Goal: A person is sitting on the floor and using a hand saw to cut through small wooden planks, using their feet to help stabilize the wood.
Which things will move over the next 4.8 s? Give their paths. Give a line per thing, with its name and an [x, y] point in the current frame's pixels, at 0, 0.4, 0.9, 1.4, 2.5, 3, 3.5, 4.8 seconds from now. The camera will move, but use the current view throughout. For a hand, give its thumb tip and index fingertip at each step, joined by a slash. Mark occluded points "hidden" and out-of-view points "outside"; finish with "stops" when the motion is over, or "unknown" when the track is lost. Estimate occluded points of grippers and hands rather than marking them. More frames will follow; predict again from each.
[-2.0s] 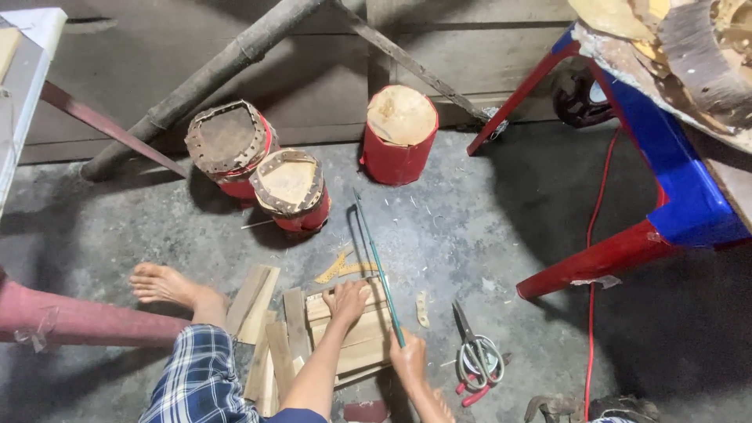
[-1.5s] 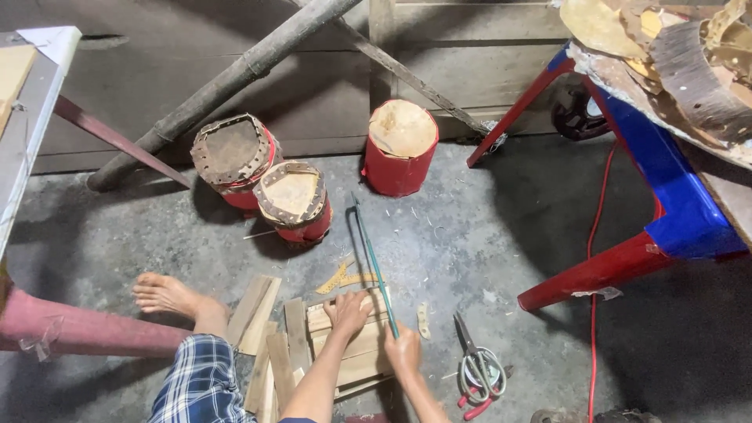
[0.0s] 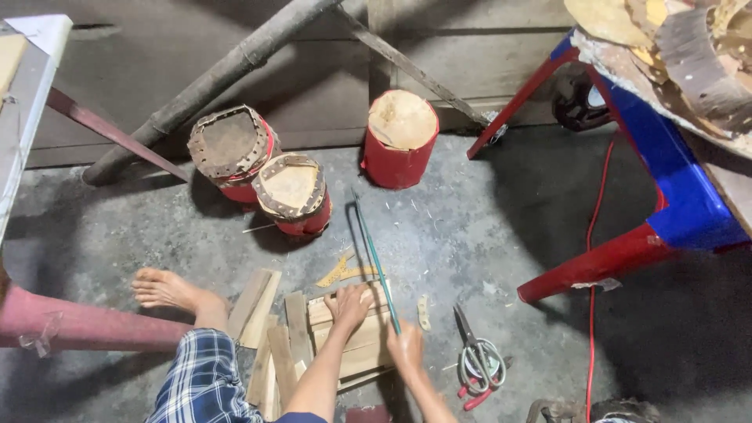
right hand: [391, 322]/[391, 333] [389, 316]/[387, 315] [391, 325]/[392, 337] [395, 335]/[394, 341] [386, 311]/[386, 315] [390, 315]/[388, 320] [393, 326]/[393, 335] [391, 330]/[390, 338]

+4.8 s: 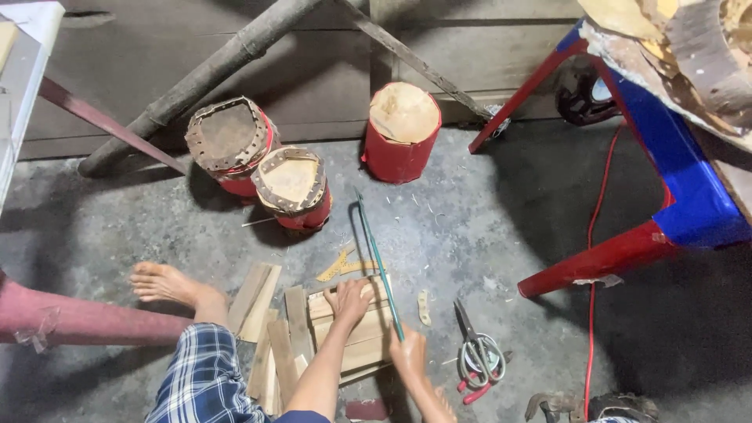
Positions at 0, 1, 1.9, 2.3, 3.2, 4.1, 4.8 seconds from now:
teal hacksaw: [380, 264] [382, 264] [382, 259] [387, 256] [390, 253] [386, 258] [378, 262]
left hand: [372, 291]/[367, 281] [372, 293]/[369, 281] [378, 300]/[365, 280] [359, 304]/[344, 283] [341, 303]/[321, 286] [359, 295]/[350, 284] [358, 283]/[356, 295]

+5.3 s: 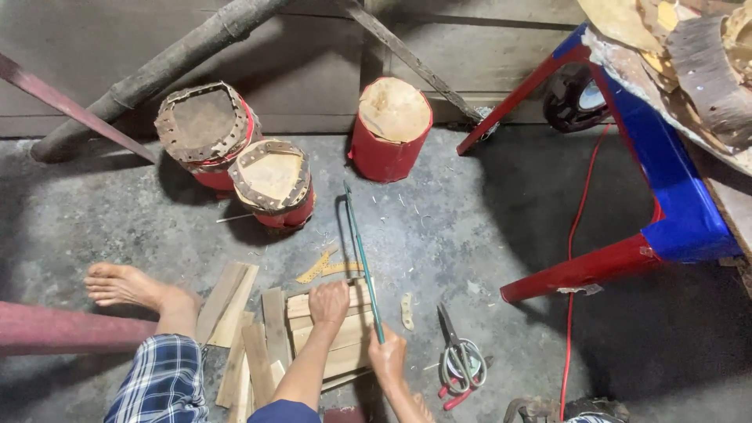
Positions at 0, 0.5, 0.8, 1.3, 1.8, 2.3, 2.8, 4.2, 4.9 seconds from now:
teal hacksaw: [364, 262] [369, 269] [366, 254] [363, 255] [367, 266] [369, 276] [367, 279] [365, 269] [369, 263]
right hand: [376, 329]/[371, 331] [377, 339]/[377, 344] [374, 318]/[372, 318] [374, 320]/[372, 319] [376, 331]/[376, 339] [377, 348]/[376, 351] [379, 352]/[378, 355] [374, 337]/[374, 341] [378, 324]/[380, 332]

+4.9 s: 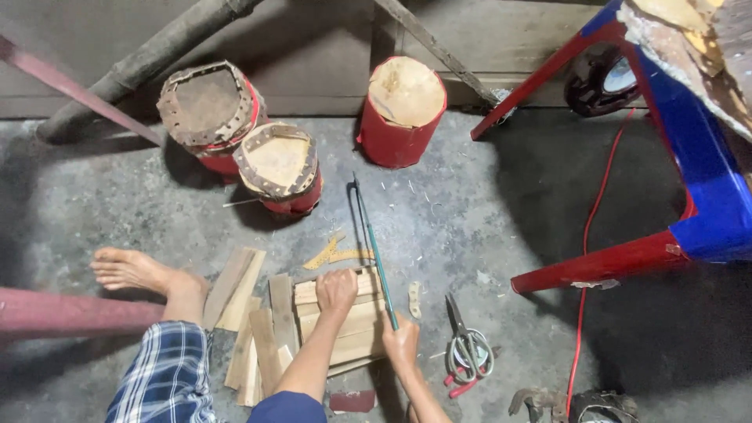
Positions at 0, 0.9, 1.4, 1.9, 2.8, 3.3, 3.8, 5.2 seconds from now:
teal hacksaw: [377, 254] [381, 252] [412, 240] [436, 243] [427, 253] [438, 271] [438, 271] [424, 243]
small light wooden plank: [337, 286] [344, 287] [356, 284] [385, 274] [387, 281] [402, 289] [394, 297] [346, 279]
left hand: [347, 272]/[350, 283] [353, 302]/[343, 280] [349, 304]/[337, 283] [397, 307]/[378, 282] [388, 295]/[384, 286] [404, 316]/[401, 306] [396, 321]/[391, 301] [364, 286]/[364, 261]
right hand: [385, 315]/[388, 323] [390, 308]/[393, 316] [417, 297]/[414, 311] [427, 302]/[431, 308] [412, 325]/[426, 313] [456, 262]/[444, 254] [432, 269]/[430, 270] [431, 306]/[427, 325]

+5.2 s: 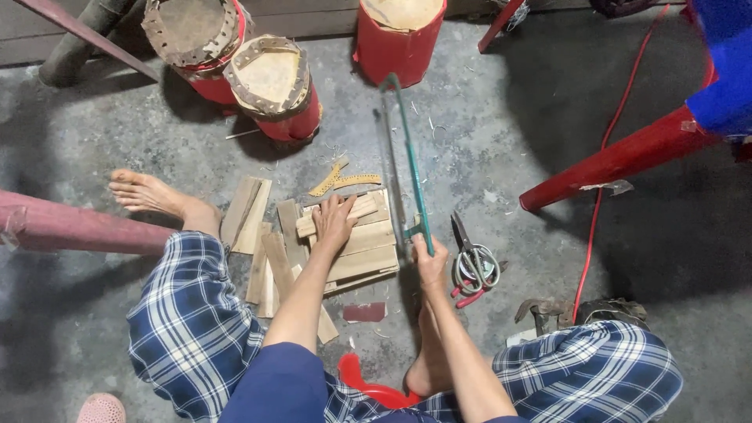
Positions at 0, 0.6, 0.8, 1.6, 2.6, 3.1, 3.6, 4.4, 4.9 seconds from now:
teal hacksaw: [409, 169] [391, 173] [387, 173] [381, 177] [370, 189] [368, 187] [370, 188] [368, 179] [368, 177]
right hand: [418, 234]/[415, 253] [406, 232]/[404, 252] [402, 233]/[400, 254] [393, 237]/[396, 255] [385, 247]/[381, 248] [384, 248]/[381, 255] [380, 244]/[383, 258] [379, 239]/[377, 247] [380, 240]/[377, 247]

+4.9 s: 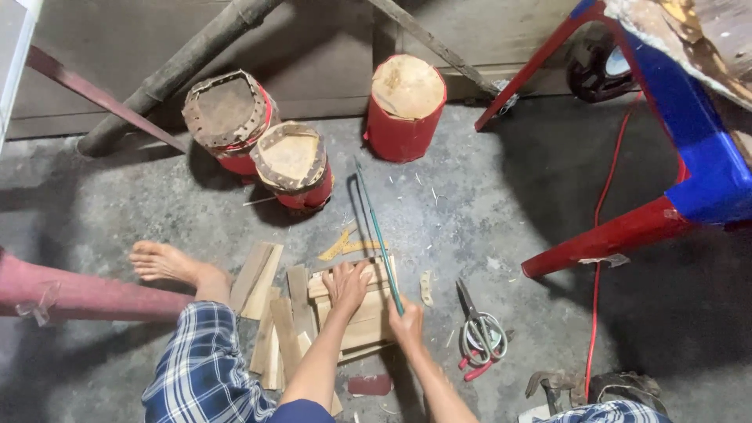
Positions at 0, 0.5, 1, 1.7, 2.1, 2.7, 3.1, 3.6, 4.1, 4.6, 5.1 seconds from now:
teal hacksaw: [381, 239] [383, 249] [384, 259] [376, 247] [376, 241] [378, 253] [379, 257] [379, 246] [377, 239] stops
right hand: [392, 300]/[389, 307] [395, 314]/[393, 318] [398, 324]/[400, 338] [388, 309]/[386, 314] [389, 303]/[387, 307] [388, 317]/[395, 335] [390, 322]/[396, 340] [390, 303]/[395, 320] [386, 297]/[392, 315] stops

